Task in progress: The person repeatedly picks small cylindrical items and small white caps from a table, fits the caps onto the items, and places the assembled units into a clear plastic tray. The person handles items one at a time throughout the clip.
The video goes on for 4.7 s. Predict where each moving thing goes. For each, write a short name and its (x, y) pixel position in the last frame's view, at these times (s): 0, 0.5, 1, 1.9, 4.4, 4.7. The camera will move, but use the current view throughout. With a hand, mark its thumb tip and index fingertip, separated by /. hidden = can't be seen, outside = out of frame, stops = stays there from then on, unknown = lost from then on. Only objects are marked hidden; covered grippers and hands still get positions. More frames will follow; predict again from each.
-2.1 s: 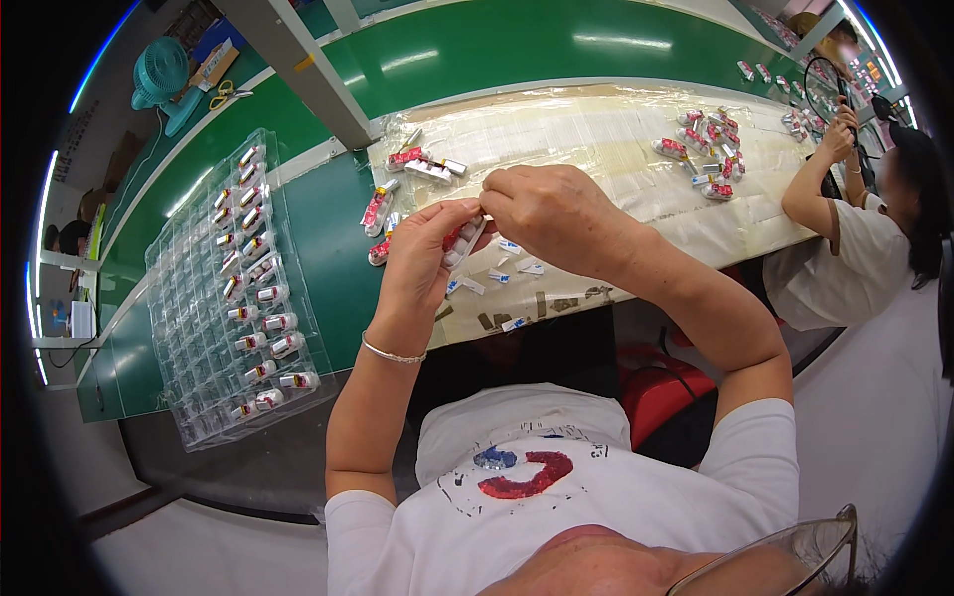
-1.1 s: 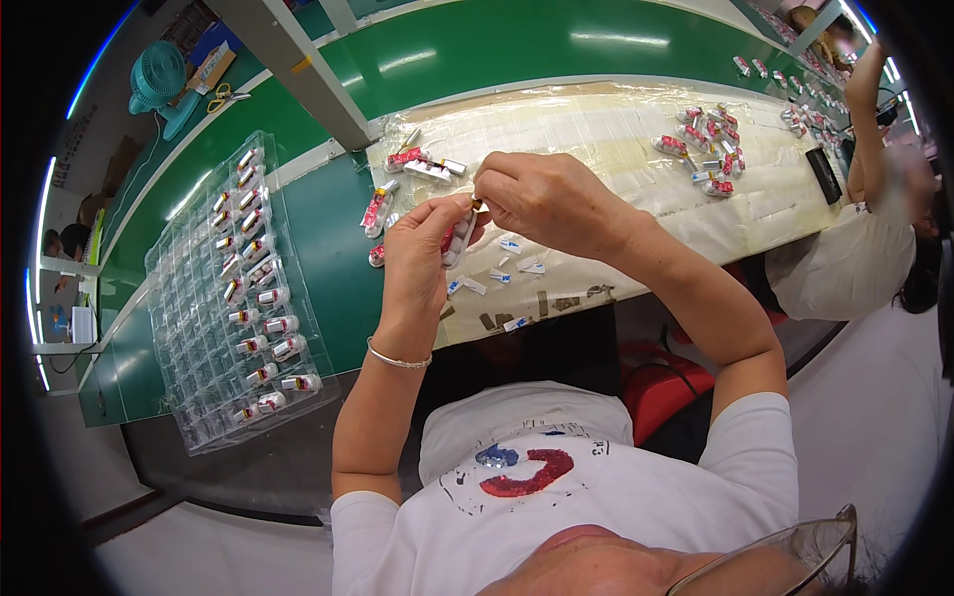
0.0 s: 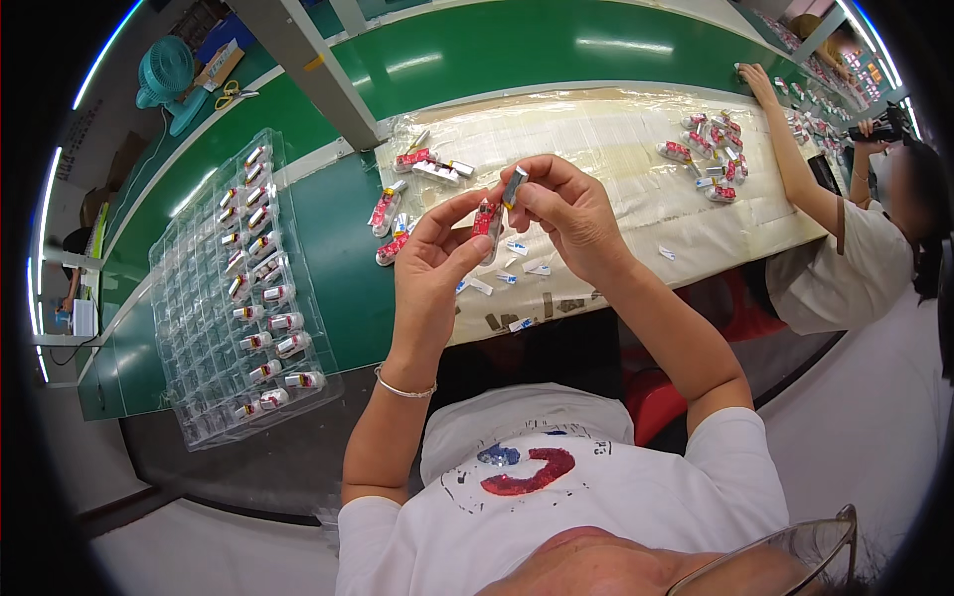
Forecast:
white and red capsule-shaped unit with battery: (487, 226) (475, 231) (478, 227) (479, 240) (518, 210) (523, 211)
left hand: (484, 233)/(479, 198) (483, 242)/(473, 211) (486, 244)/(468, 208) (486, 257)/(472, 216) (485, 231)/(477, 207) (493, 227)/(484, 204)
right hand: (518, 190)/(502, 173) (516, 197)/(502, 182) (510, 222)/(499, 199) (507, 246)/(485, 222) (504, 225)/(490, 198) (508, 224)/(495, 198)

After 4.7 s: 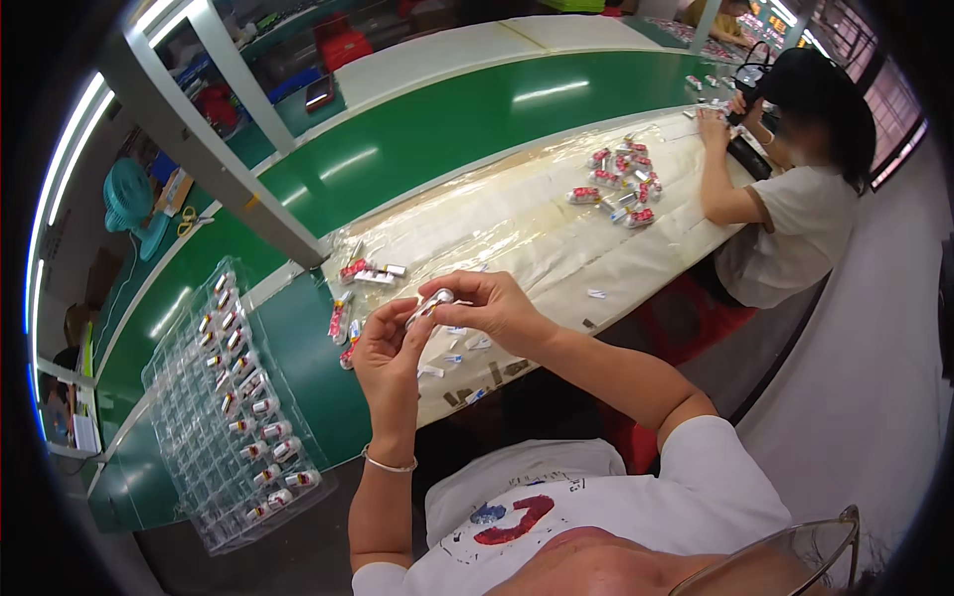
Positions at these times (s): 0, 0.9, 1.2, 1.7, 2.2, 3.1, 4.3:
white and red capsule-shaped unit with battery: (434, 304) (375, 331) (330, 347) (188, 312) (204, 298) (201, 306) (201, 306)
white and red capsule-shaped unit with battery: (376, 277) (376, 277) (376, 277) (376, 277) (376, 277) (386, 284) (429, 338)
left hand: (426, 318)/(415, 299) (404, 332)/(387, 313) (350, 355)/(342, 334) (185, 316)/(182, 314) (203, 304)/(202, 295) (356, 283)/(380, 301) (409, 314)/(427, 312)
right hand: (438, 312)/(424, 291) (409, 316)/(395, 295) (360, 339)/(344, 312) (425, 288)/(414, 278) (431, 279)/(421, 272) (406, 288)/(395, 269) (440, 312)/(430, 300)

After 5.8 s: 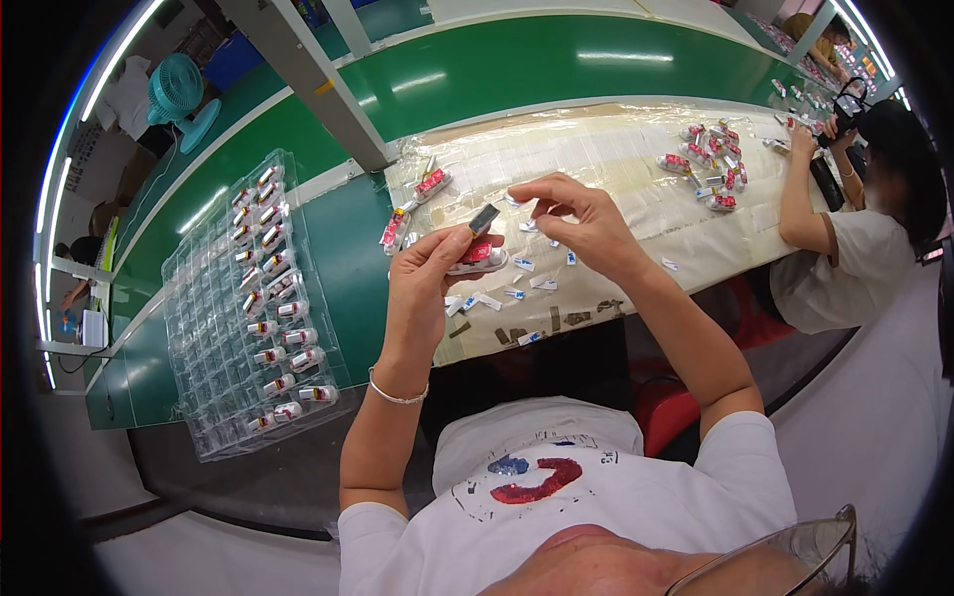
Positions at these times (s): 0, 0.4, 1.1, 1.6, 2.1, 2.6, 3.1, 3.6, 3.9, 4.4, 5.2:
white and red capsule-shaped unit with battery: (479, 259) (497, 274) (472, 251) (469, 242) (467, 246) (466, 249) (456, 250) (477, 245) (472, 240) (459, 236) (467, 238)
left hand: (461, 230)/(480, 223) (473, 242)/(493, 233) (452, 253)/(457, 222) (471, 260)/(460, 223) (472, 263)/(465, 229) (472, 268)/(459, 228) (465, 264)/(451, 226) (435, 274)/(429, 239) (427, 256)/(430, 226) (421, 247)/(429, 224) (451, 262)/(439, 234)
right hand: (532, 211)/(515, 197) (511, 230)/(492, 219) (503, 247)/(496, 221) (501, 255)/(489, 224) (499, 262)/(482, 229) (498, 262)/(483, 232) (488, 266)/(468, 234) (484, 286)/(477, 224) (480, 279)/(484, 233) (476, 268)/(483, 237) (470, 266)/(471, 218)

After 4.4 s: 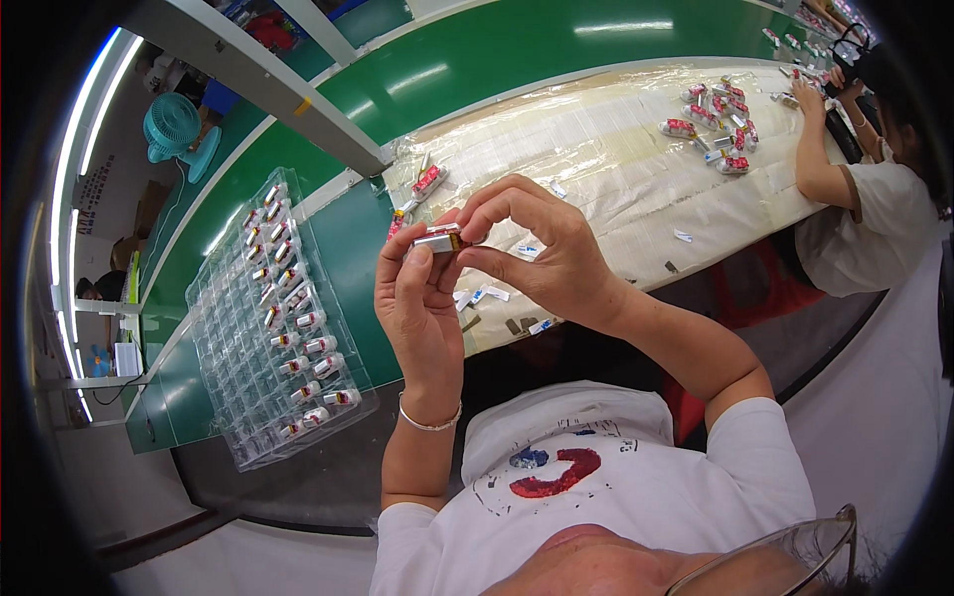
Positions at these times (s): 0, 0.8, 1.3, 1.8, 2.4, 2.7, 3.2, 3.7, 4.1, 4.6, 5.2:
white and red capsule-shaped unit with battery: (441, 237) (447, 238) (436, 224) (429, 229) (406, 247) (376, 284) (236, 275) (229, 241) stops
white and red capsule-shaped unit with battery: (428, 180) (428, 180) (428, 180) (428, 180) (428, 180) (428, 180) (428, 180) (428, 180) (428, 180) (430, 181) (486, 217)
left hand: (413, 250)/(420, 225) (443, 262)/(426, 236) (401, 233)/(407, 219) (410, 240)/(415, 222) (417, 264)/(389, 247) (391, 286)/(377, 269) (234, 272)/(229, 270) (233, 242)/(232, 230) (236, 246)/(237, 238) (282, 223)/(286, 211) (479, 217)/(488, 196)
right hand: (467, 265)/(470, 233) (462, 264)/(458, 216) (464, 239)/(456, 193) (451, 221)/(439, 205) (435, 253)/(420, 219) (401, 271)/(389, 241) (458, 237)/(446, 224) (500, 178)/(488, 172) (454, 156)/(423, 163) (454, 172)/(437, 167) (499, 196)/(489, 181)

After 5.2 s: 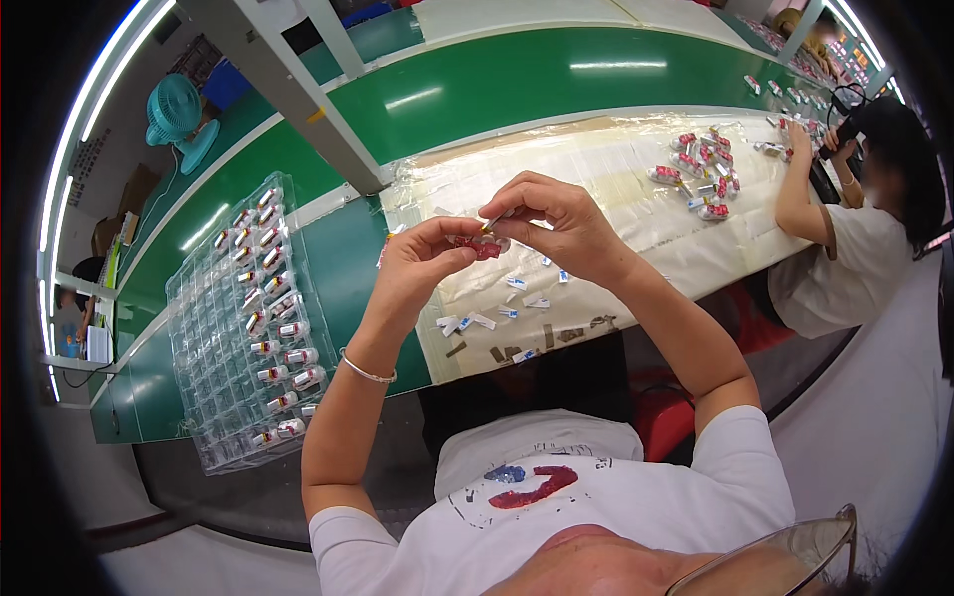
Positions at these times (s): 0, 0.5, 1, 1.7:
white and red capsule-shaped unit with battery: (483, 247) (493, 281) (464, 282) (461, 280)
left hand: (475, 246)/(484, 228) (489, 252)/(495, 249) (461, 251)/(469, 252) (458, 251)/(470, 252)
right hand: (498, 228)/(489, 214) (507, 239)/(499, 230) (498, 259)/(506, 256) (498, 248)/(495, 245)

